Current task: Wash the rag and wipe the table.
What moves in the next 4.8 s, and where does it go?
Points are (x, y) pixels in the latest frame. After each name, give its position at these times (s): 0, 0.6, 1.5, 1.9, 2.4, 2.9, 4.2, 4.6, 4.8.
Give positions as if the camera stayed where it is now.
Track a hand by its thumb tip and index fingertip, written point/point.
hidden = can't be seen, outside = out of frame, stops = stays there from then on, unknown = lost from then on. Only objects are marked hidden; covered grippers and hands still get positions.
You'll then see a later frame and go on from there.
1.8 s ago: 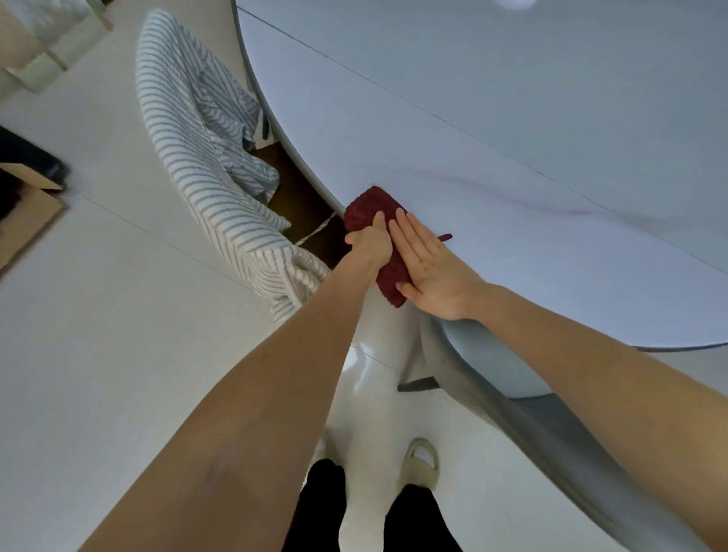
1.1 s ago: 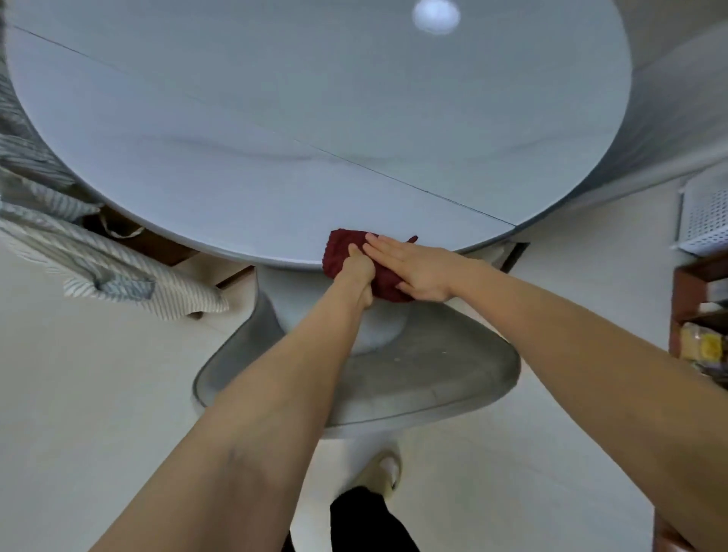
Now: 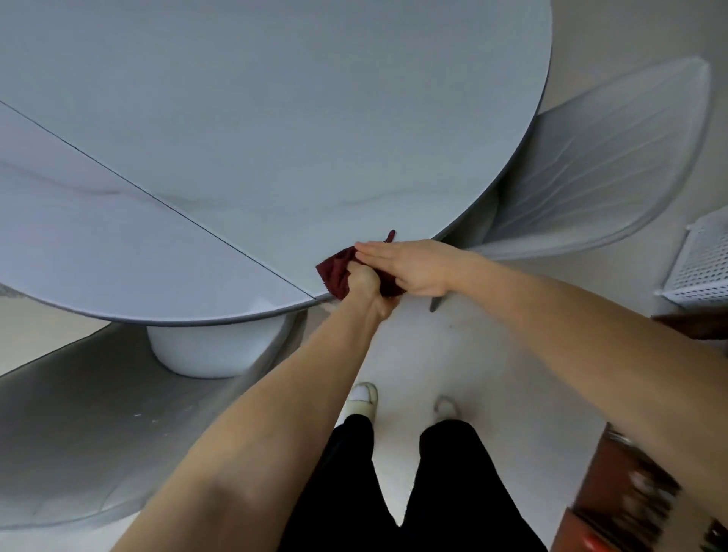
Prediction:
dark red rag: (356, 269) (495, 183) (471, 66) (508, 18) (516, 53) (527, 66) (525, 54) (507, 63) (493, 65)
left hand: (358, 258)/(380, 252) (507, 164)/(516, 164) (490, 34)/(481, 41) outside/(495, 9) (509, 116)/(492, 90) (565, 75)/(541, 84) (543, 24)/(535, 34) (472, 64)/(443, 87) (453, 118)/(419, 137)
right hand: (396, 272)/(357, 247) (539, 165)/(502, 159) (482, 19)/(492, 10) outside outside outside (532, 9)/outside outside (497, 88)/(462, 84)

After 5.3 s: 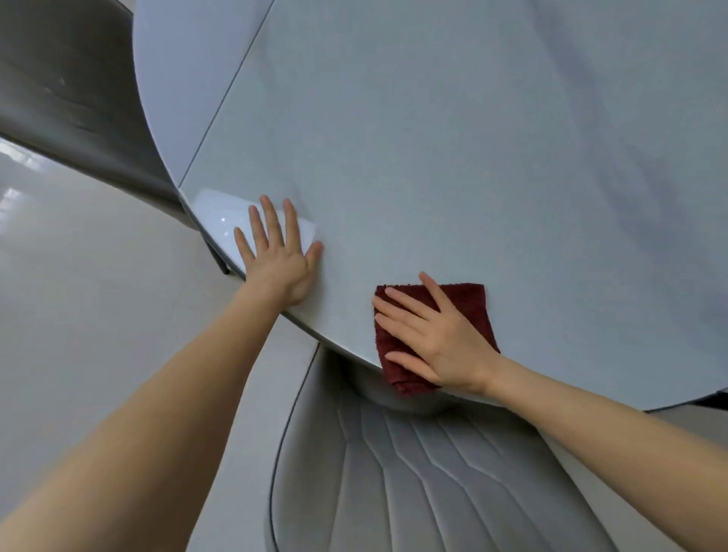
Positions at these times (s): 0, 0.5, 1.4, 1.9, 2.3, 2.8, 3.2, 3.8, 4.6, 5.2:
dark red rag: (430, 333) (372, 217) (445, 349) (476, 166) (461, 81) (522, 202) (591, 352) (578, 215) (539, 98) (657, 304)
left hand: (316, 239)/(284, 201) (310, 233)/(282, 195) (375, 221)/(355, 179) (426, 181)/(405, 152) (420, 181)/(397, 151) (436, 183)/(406, 157) (481, 249)/(451, 216) (503, 186)/(477, 163) (497, 174)/(466, 149) (552, 247)/(520, 218)
right hand: (388, 346)/(378, 311) (334, 245)/(326, 203) (417, 377)/(397, 323) (438, 169)/(446, 129) (441, 64)/(479, 45) (501, 179)/(544, 164) (557, 367)/(534, 319) (561, 247)/(519, 225) (513, 85)/(545, 62) (617, 302)/(623, 255)

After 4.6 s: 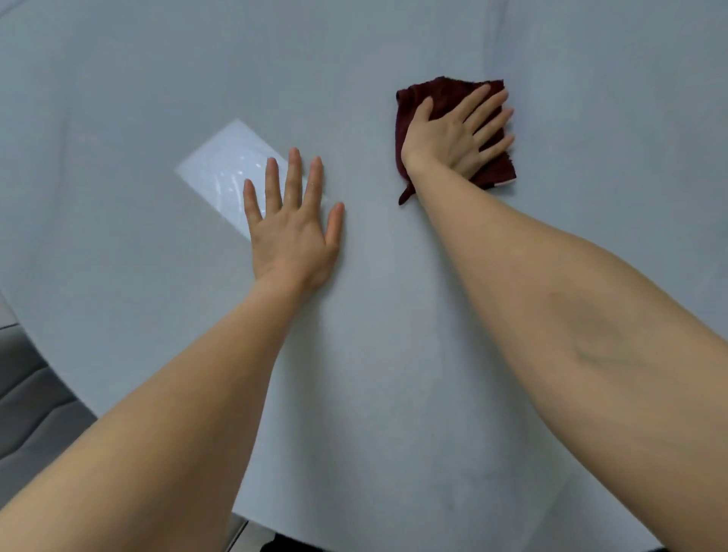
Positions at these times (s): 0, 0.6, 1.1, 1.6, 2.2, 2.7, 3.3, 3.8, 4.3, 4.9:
dark red rag: (454, 134) (421, 448) (477, 495) (510, 229) (524, 274) (585, 488) (630, 338) (561, 144) (650, 282) outside
left hand: (333, 205)/(311, 158) (348, 326)/(329, 271) (395, 351)/(380, 293) (456, 311)/(417, 267) (446, 297)/(406, 256) (496, 421)/(462, 375) (559, 341)/(525, 297) (565, 293)/(534, 255) (580, 314)/(541, 283) (645, 385)/(598, 351)
right hand: (430, 104)/(490, 92) (378, 433)/(426, 378) (447, 517)/(422, 448) (473, 234)/(477, 179) (497, 256)/(546, 222) (549, 510)/(546, 437) (608, 354)/(575, 294) (540, 141)/(562, 93) (626, 279)/(664, 231) outside

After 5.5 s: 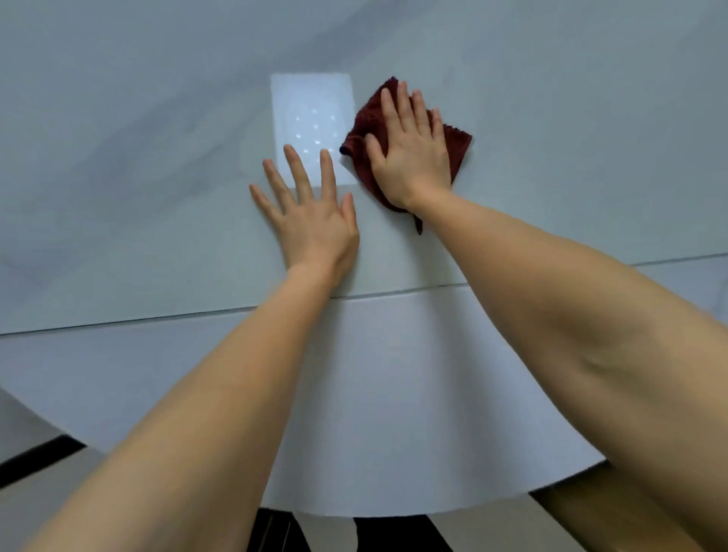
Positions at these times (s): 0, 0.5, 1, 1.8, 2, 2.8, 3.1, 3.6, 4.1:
dark red rag: (404, 148) (433, 113) (466, 324) (495, 199) (474, 129) (627, 349) (649, 323) (588, 125) (638, 181)
left hand: (345, 193)/(321, 150) (341, 182)/(317, 140) (383, 280)/(357, 233) (451, 232)/(426, 189) (451, 225)/(428, 182) (497, 282)/(459, 242) (516, 275)/(482, 234) (561, 210)/(531, 172) (592, 210)/(548, 185)
right hand: (373, 135)/(391, 89) (414, 91)/(459, 66) (434, 308)/(476, 268) (465, 195)/(472, 147) (449, 118)/(471, 76) (595, 355)/(597, 299) (619, 325)/(616, 270) (570, 113)/(598, 71) (621, 169)/(652, 129)

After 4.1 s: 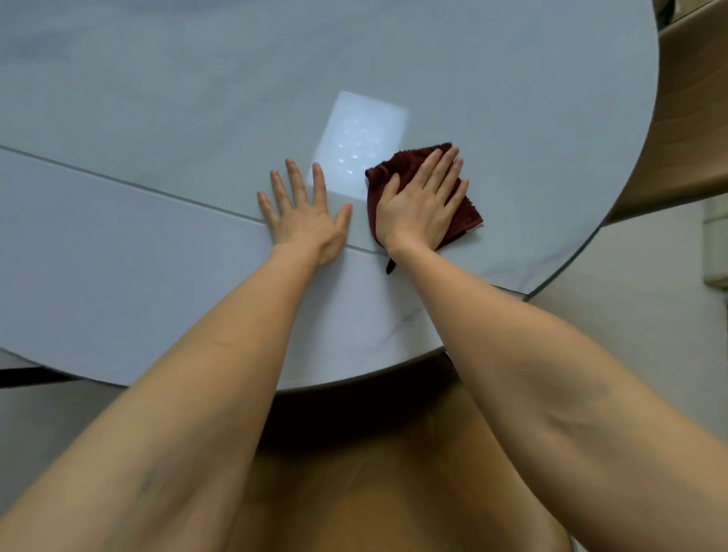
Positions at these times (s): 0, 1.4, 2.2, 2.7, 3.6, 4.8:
dark red rag: (422, 201) (380, 59) (561, 278) (529, 144) (546, 265) (283, 380)
left hand: (346, 202)/(313, 163) (389, 151)/(347, 122) (477, 228)/(442, 194) (511, 223)/(487, 183) (425, 300)/(404, 247) (99, 350)/(144, 303)
right hand: (399, 179)/(444, 154) (356, 45)/(385, 12) (555, 263)/(558, 246) (528, 161)/(517, 123) (511, 275)/(558, 257) (255, 354)/(305, 379)

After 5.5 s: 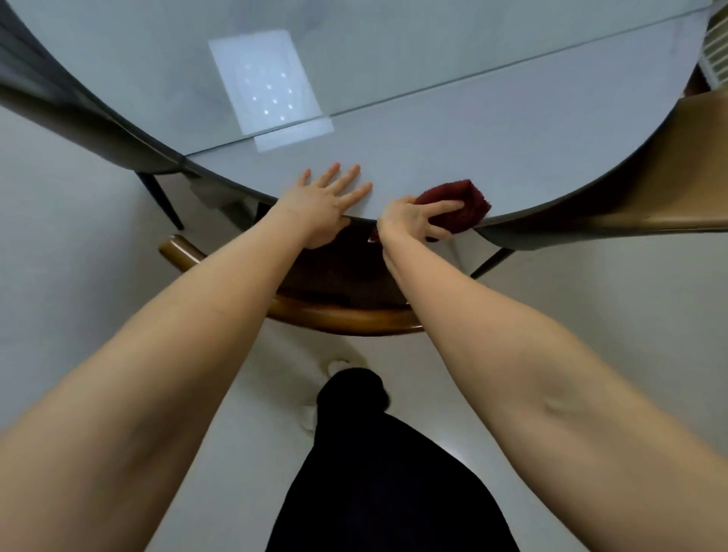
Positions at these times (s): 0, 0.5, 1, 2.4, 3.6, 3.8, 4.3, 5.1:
dark red rag: (448, 208) (374, 196) (240, 153) outside hidden hidden hidden hidden
left hand: (350, 218)/(369, 177) (227, 169)/(259, 134) (141, 106)/(182, 82) outside unknown
right hand: (420, 201)/(463, 209) (345, 183)/(388, 200) (211, 140)/(256, 160) outside unknown

